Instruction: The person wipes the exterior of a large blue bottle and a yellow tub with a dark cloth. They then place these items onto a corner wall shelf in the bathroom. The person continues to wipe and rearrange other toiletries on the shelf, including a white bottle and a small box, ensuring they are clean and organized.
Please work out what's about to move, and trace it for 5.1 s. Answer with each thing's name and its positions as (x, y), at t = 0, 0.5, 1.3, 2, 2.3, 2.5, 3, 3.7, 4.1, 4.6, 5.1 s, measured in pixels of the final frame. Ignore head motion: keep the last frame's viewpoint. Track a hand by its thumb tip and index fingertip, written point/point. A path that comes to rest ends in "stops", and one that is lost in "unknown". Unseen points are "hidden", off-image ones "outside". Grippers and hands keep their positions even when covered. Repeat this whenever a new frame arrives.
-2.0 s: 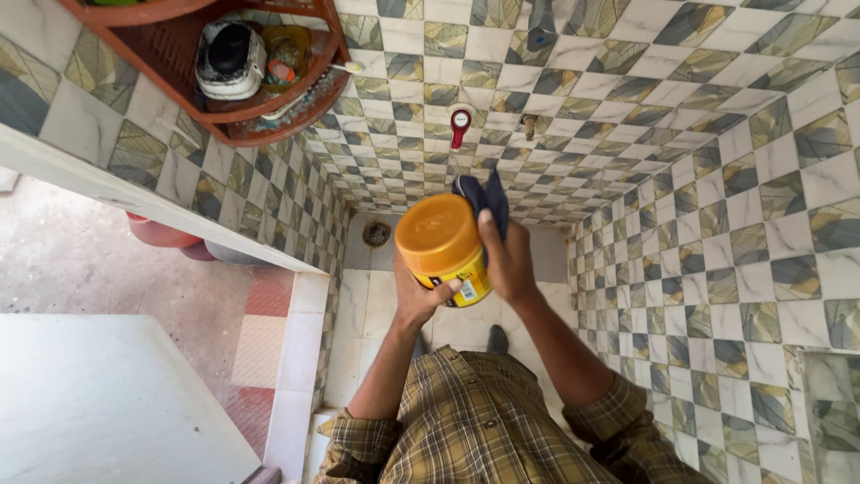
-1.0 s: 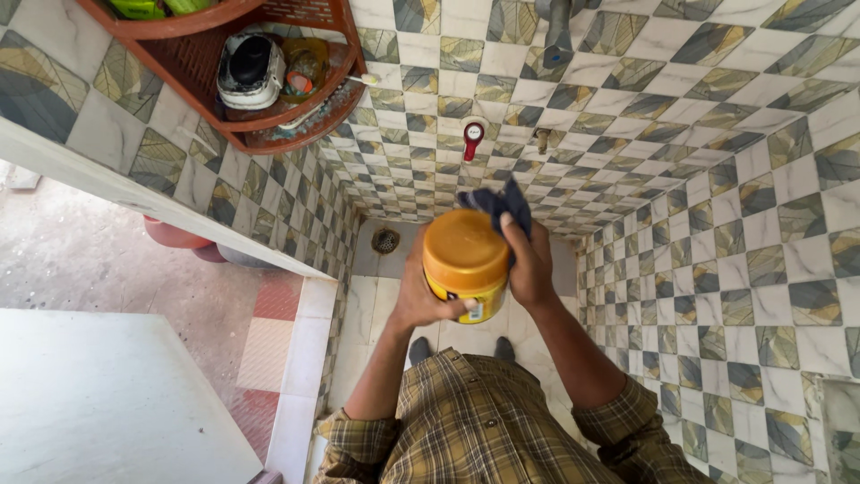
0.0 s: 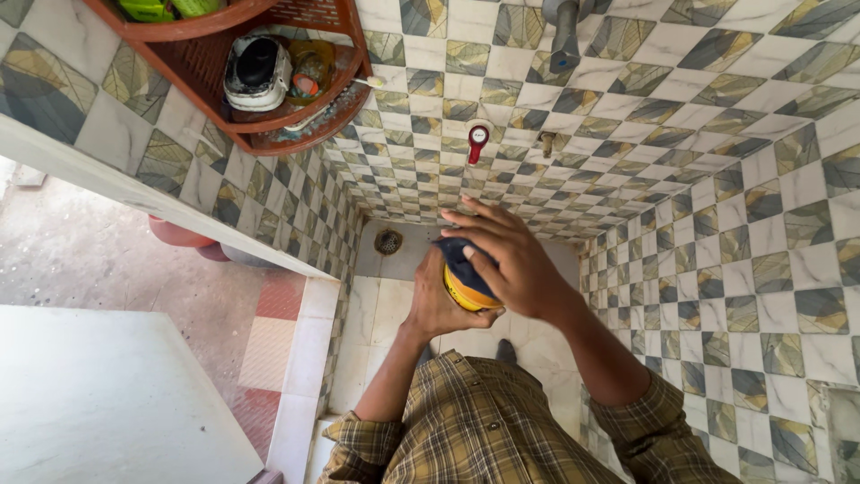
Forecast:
yellow tub with orange lid: (468, 285) (480, 287) (460, 250) (471, 274) (460, 302) (478, 304) (467, 282) (449, 249) (442, 242) (458, 246) (453, 227)
dark cloth: (464, 261) (510, 236) (489, 221) (493, 221) (485, 256) (467, 248) (445, 259) (503, 243) (496, 251) (504, 249) (509, 243)
left hand: (497, 306)/(461, 240) (481, 321)/(478, 247) (487, 274)/(435, 214) (474, 295)/(464, 238) (431, 305)/(471, 250) (472, 317)/(478, 273) (468, 268)/(443, 225) (464, 277)/(444, 223) (463, 276)/(427, 216) (447, 280)/(427, 207) (482, 266)/(417, 209)
right hand: (471, 251)/(450, 235) (514, 207)/(468, 224) (507, 214)/(487, 198) (515, 219)/(482, 206) (519, 301)/(447, 237) (464, 265)/(447, 236) (451, 254)/(436, 223) (497, 255)/(496, 232) (517, 249)/(495, 242) (510, 247)/(467, 238) (495, 273)/(486, 236)

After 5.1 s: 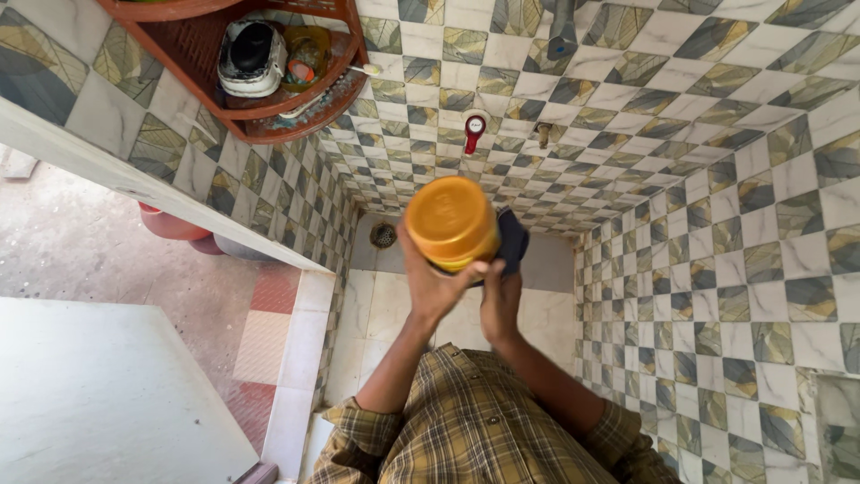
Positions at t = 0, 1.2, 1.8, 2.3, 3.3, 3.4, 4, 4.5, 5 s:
yellow tub with orange lid: (453, 226) (435, 236) (462, 267) (470, 268) (461, 250) (461, 253) (479, 276) (484, 284) (485, 293)
dark cloth: (509, 242) (483, 257) (505, 232) (495, 219) (521, 266) (517, 274) (505, 244) (505, 238) (488, 234)
left hand: (482, 265)/(417, 207) (463, 272)/(415, 211) (469, 304)/(446, 221) (475, 309)/(457, 221) (478, 285)/(440, 211) (476, 291)/(447, 216) (491, 316)/(469, 236) (501, 321)/(461, 249) (491, 298)/(461, 279)
right hand: (495, 272)/(487, 235) (486, 270)/(487, 236) (515, 253)/(510, 232) (502, 254)/(491, 239) (518, 278)/(533, 250) (516, 285)/(537, 253) (519, 252)/(493, 219) (525, 249)/(498, 226) (515, 243)/(491, 227)

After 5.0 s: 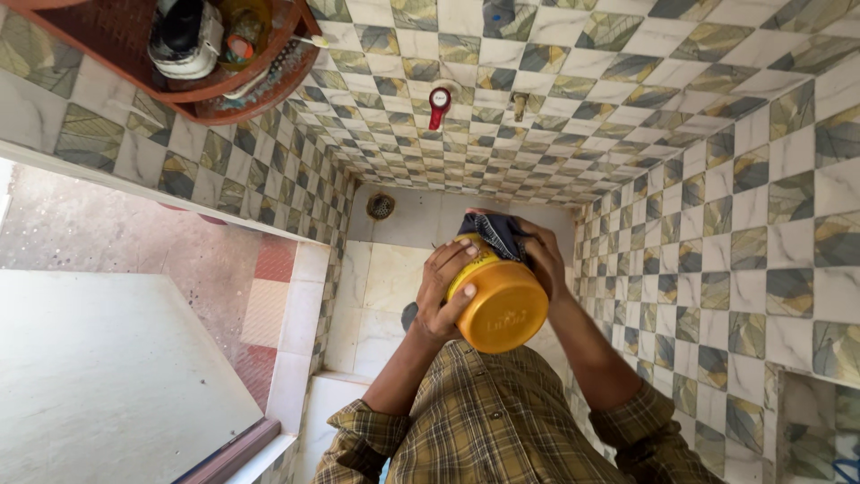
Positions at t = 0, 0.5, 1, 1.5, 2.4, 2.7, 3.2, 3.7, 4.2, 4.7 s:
yellow tub with orange lid: (494, 296) (462, 247) (458, 238) (505, 271) (484, 252) (490, 251) (518, 284) (490, 258) (504, 260) (500, 246)
dark cloth: (499, 234) (505, 280) (523, 268) (555, 254) (540, 259) (533, 268) (547, 228) (547, 252) (551, 236) (534, 206)
left hand: (501, 301)/(470, 282) (469, 286)/(445, 225) (444, 264)/(447, 220) (515, 305)/(489, 222) (502, 278)/(461, 215) (508, 277)/(470, 214) (529, 311)/(502, 231) (507, 285)/(467, 216) (520, 286)/(487, 214) (526, 283)/(468, 211)
right hand: (526, 243)/(502, 226) (508, 284)/(523, 238) (532, 281)/(535, 238) (564, 261)/(553, 231) (545, 265)/(538, 231) (542, 272)/(547, 234) (559, 228)/(543, 220) (549, 257)/(541, 240) (558, 245)/(549, 222) (541, 217)/(522, 204)

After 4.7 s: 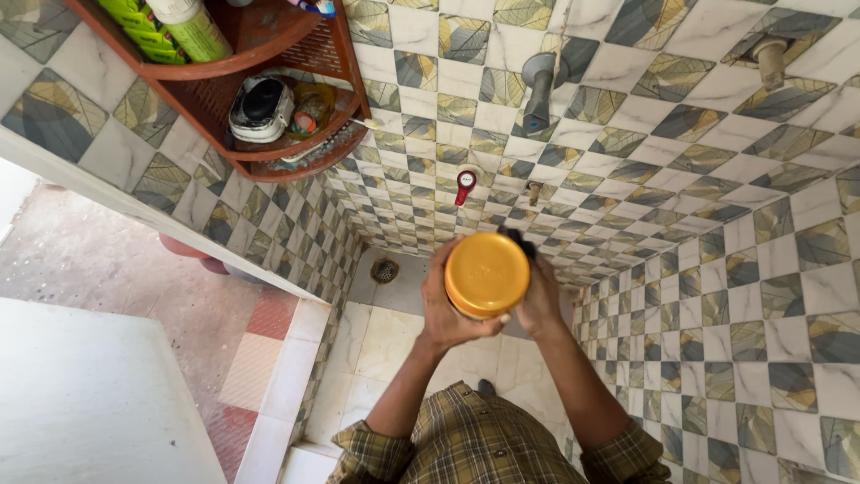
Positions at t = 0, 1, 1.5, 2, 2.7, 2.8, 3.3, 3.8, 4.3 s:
yellow tub with orange lid: (486, 276) (488, 274) (494, 258) (480, 285) (418, 314) (423, 336) (417, 359) (348, 319) (335, 277)
dark cloth: (520, 243) (547, 260) (542, 254) (527, 266) (490, 295) (476, 283) (410, 298) (308, 282) (255, 293)
left hand: (508, 313)/(460, 239) (481, 271)/(465, 237) (489, 274)/(452, 242) (503, 314)/(456, 250) (440, 330)/(386, 278) (432, 356)/(406, 292) (414, 387)/(410, 313) (370, 340)/(328, 284) (265, 323)/(253, 273)
right hand: (526, 254)/(509, 241) (527, 254)/(526, 251) (510, 268)/(512, 251) (530, 270)/(503, 266) (488, 296)/(493, 275) (479, 282)/(481, 274) (430, 300)/(421, 297) (393, 348)/(394, 282) (339, 347)/(342, 242)

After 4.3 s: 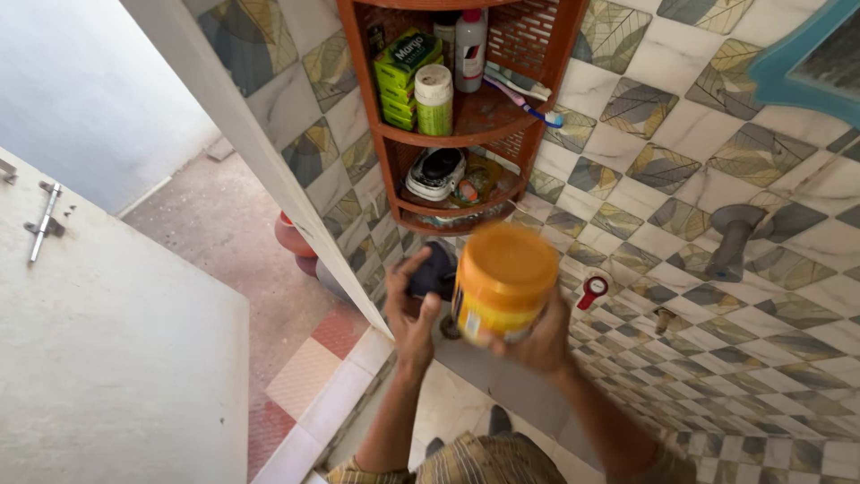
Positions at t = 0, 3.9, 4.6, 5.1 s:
yellow tub with orange lid: (503, 285) outside outside outside
dark cloth: (431, 273) hidden (347, 8) (353, 6)
right hand: (489, 342)/(513, 261) (465, 15)/outside (452, 17)/outside (415, 12)/outside

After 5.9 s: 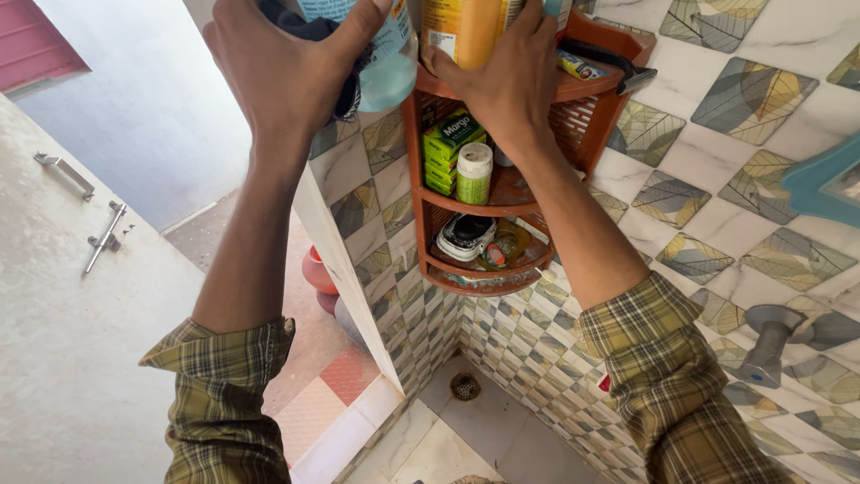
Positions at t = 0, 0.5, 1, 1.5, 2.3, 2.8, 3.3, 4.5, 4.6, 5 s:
yellow tub with orange lid: (465, 30) (478, 27) (534, 66) (673, 214) outside outside outside outside outside outside
dark cloth: (343, 81) (350, 100) (372, 131) (477, 248) outside outside outside outside outside outside
clear bottle with blue label: (379, 51) (392, 62) (427, 99) (550, 210) outside outside outside outside outside outside
left hand: (374, 19)/outside (395, 39)/(330, 8) (427, 72)/(381, 25) (552, 249)/(543, 187) outside outside unknown
right hand: (443, 58)/(524, 6) (487, 20)/(509, 4) (532, 76)/(561, 27) (651, 291)/(712, 216) outside outside unknown

